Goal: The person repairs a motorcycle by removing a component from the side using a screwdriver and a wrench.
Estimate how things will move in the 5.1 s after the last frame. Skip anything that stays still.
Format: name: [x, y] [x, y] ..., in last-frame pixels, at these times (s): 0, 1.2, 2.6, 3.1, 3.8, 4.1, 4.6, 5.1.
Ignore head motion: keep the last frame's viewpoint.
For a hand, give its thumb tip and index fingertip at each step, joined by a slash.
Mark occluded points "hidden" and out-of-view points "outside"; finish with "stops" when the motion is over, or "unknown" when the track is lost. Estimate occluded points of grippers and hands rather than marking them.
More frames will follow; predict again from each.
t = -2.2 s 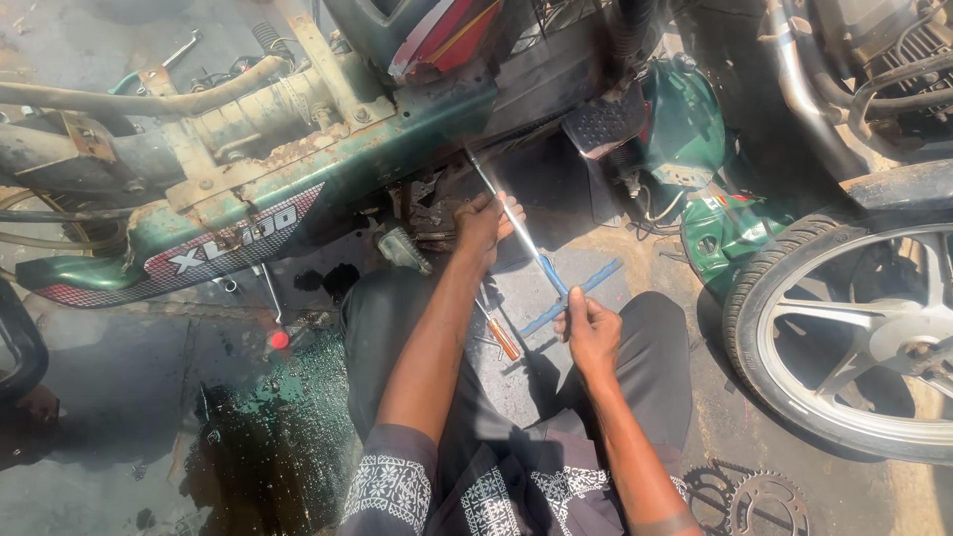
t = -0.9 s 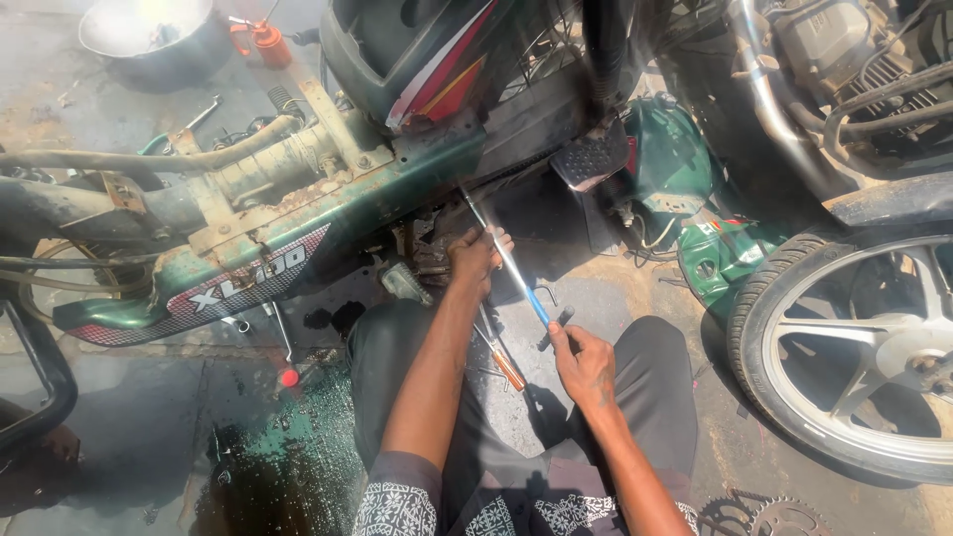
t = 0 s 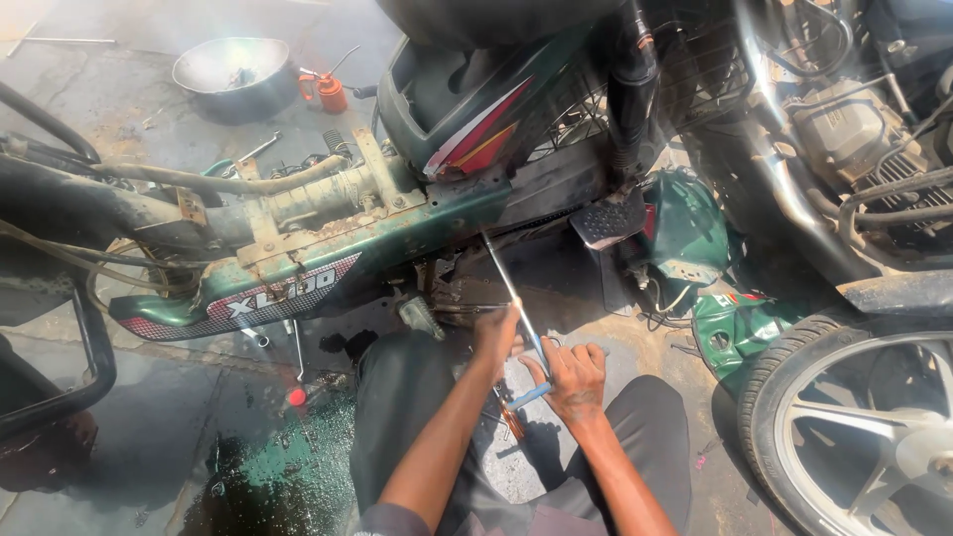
left hand: [519, 298]/[523, 313] [490, 266]/[494, 273] [504, 278]/[516, 288] [500, 276]/[509, 281] stops
right hand: [526, 361]/[545, 341] [532, 383]/[540, 365] [546, 364]/[560, 356] [564, 373]/[566, 381] [559, 388]/[571, 375] [566, 369]/[552, 397] [557, 378]/[560, 375] [565, 378]/[558, 396]

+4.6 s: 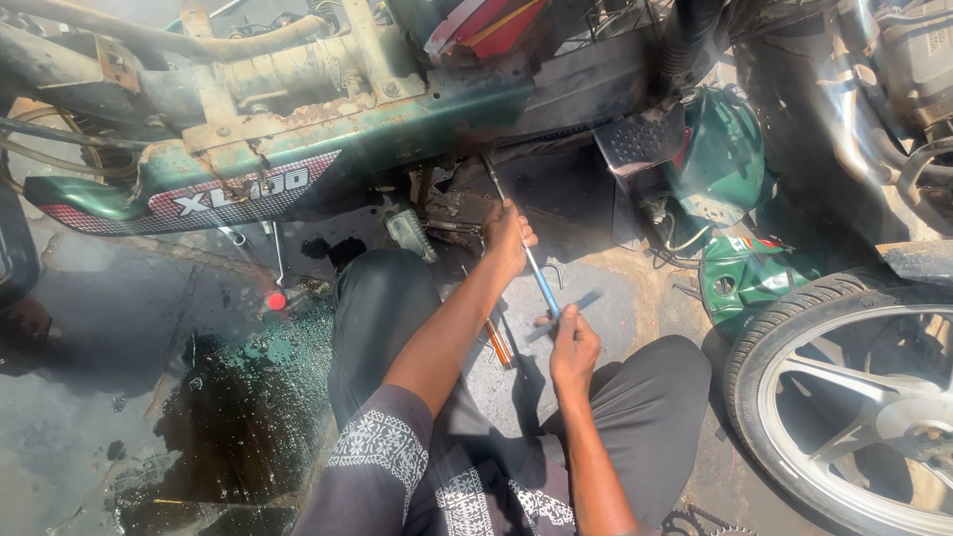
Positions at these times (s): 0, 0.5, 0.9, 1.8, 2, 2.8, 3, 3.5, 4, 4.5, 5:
left hand: [507, 200]/[514, 209] [507, 200]/[512, 211] [506, 199]/[511, 207] [499, 203]/[506, 206] [500, 203]/[507, 204] [501, 202]/[507, 204] [503, 200]/[507, 205] [500, 203]/[506, 207] [506, 206]/[509, 207] [504, 203]/[511, 206] [501, 230]/[513, 236]
right hand: [554, 320]/[558, 317] [563, 322]/[553, 339] [548, 334]/[576, 319] [559, 336]/[561, 336] [537, 344]/[563, 329] [550, 341]/[563, 323] [553, 325]/[530, 331] [519, 350]/[550, 318] [548, 320]/[559, 322] [566, 315]/[604, 299] [568, 332]/[552, 322]

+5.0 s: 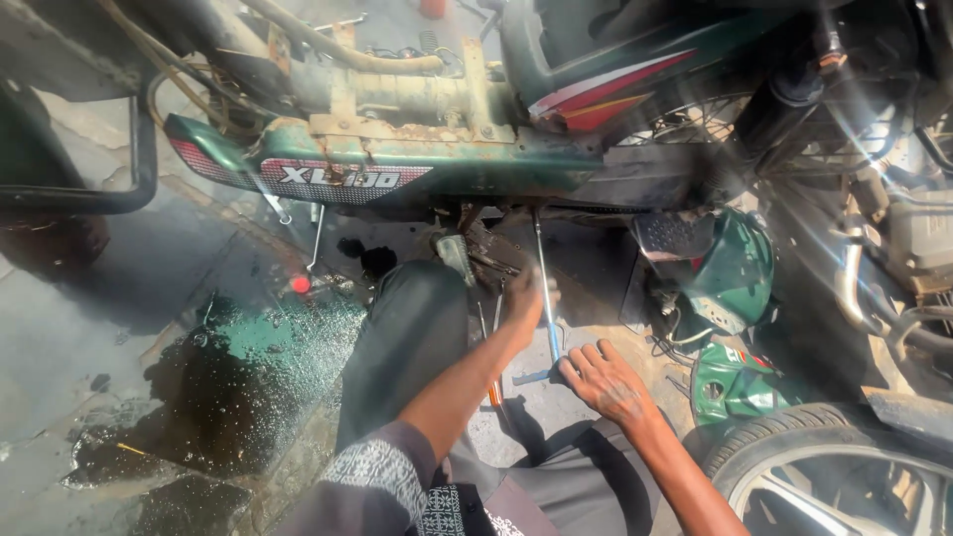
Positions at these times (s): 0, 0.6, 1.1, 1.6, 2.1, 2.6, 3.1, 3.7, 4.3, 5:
blue T-handle socket wrench: [548, 305] [538, 315] [566, 321] [714, 353] [741, 322] [740, 320] [742, 312] [757, 313] [755, 305] [763, 312]
left hand: [535, 270]/[544, 278] [499, 332]/[521, 323] [574, 338]/[558, 320] [702, 315]/[748, 297] [711, 273]/[738, 270] [702, 276]/[719, 276] [696, 268]/[718, 267] [714, 255]/[735, 254] [716, 251]/[733, 249] [730, 253]/[743, 252]
right hand: [581, 372]/[568, 359] [543, 383]/[572, 370] [561, 392]/[580, 354] [750, 400]/[746, 396] [768, 377]/[757, 369] [762, 370]/[774, 367] [770, 375]/[778, 367] [787, 369]/[776, 374] [798, 367]/[781, 365] [799, 368]/[768, 373]

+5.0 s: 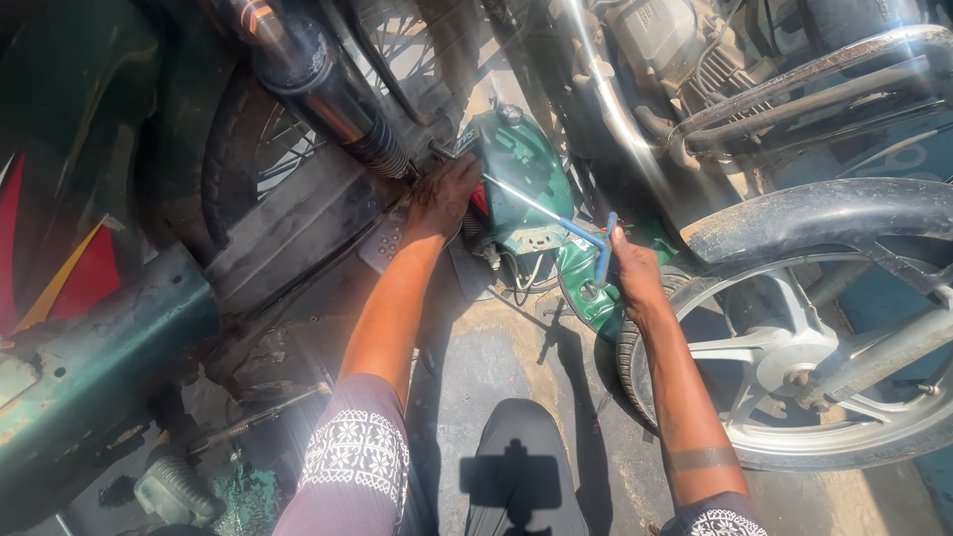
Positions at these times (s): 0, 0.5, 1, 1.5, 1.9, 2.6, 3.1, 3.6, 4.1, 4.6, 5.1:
right hand: [613, 231]/[596, 252] [607, 240]/[599, 253] [612, 226]/[593, 245] [606, 242]/[606, 255] [597, 261]/[609, 225] [600, 227]/[592, 242] [613, 236]/[615, 231] [606, 243]/[619, 237] [605, 239]/[615, 231] [589, 246]/[601, 215] [602, 266]/[608, 221]

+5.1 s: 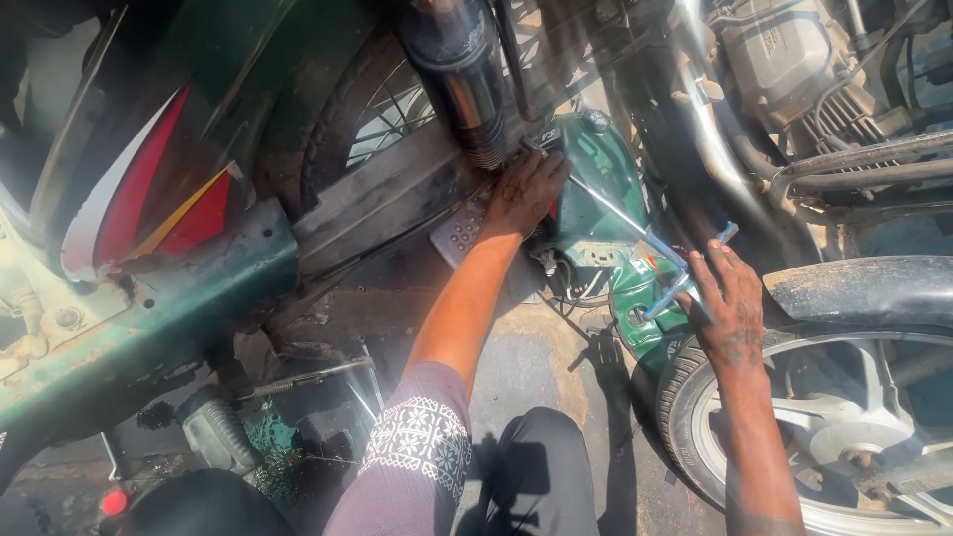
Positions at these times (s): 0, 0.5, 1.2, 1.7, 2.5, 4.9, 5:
blue T-handle socket wrench: [621, 216] [616, 212] [609, 201] [608, 194] [542, 356] [495, 364] [495, 364]
orange-handled screwdriver: hidden hidden hidden hidden [364, 505] [381, 408] [376, 418]
left hand: [549, 181]/[563, 166] [547, 179]/[563, 163] [545, 181]/[559, 164] [535, 212]/[548, 186] [310, 384]/[195, 383] unknown
right hand: [680, 298]/[701, 255] [684, 278]/[690, 245] [651, 247]/[666, 239] [672, 215]/[674, 215] [578, 349]/[556, 367] [402, 405]/[418, 394] [404, 408]/[415, 398]

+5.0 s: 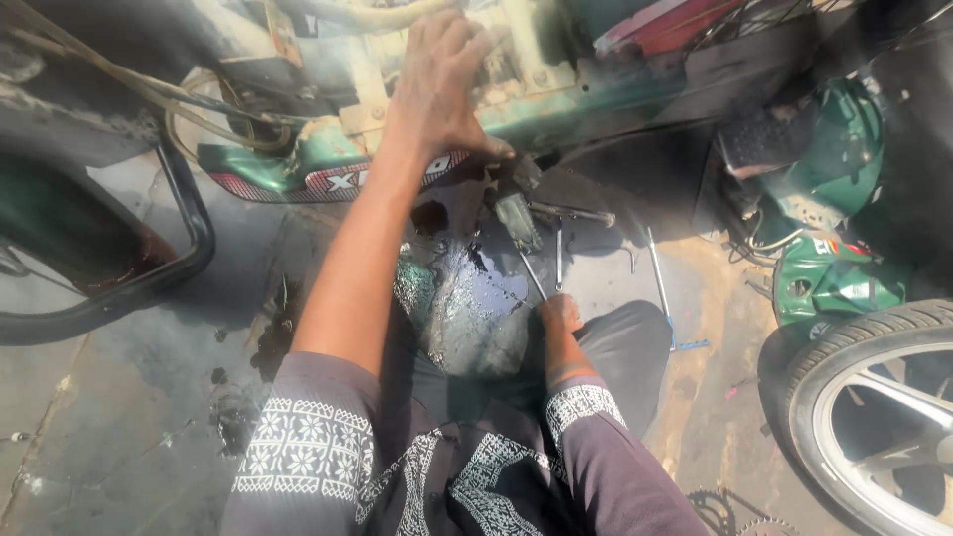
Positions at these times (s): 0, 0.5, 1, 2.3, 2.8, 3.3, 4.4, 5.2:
orange-handled screwdriver: [542, 293] [576, 266] [516, 241] [556, 271] [580, 308] [482, 267] [491, 281] [519, 295]
left hand: [508, 147]/[500, 33] [478, 122]/[450, 86] outside unknown
right hand: [548, 303]/[557, 300] [587, 253]/[576, 249] [491, 229]/[508, 217] [510, 254]/[512, 245] [539, 281]/[572, 254] [482, 259]/[484, 228] [486, 269]/[496, 238] [545, 240]/[557, 216]

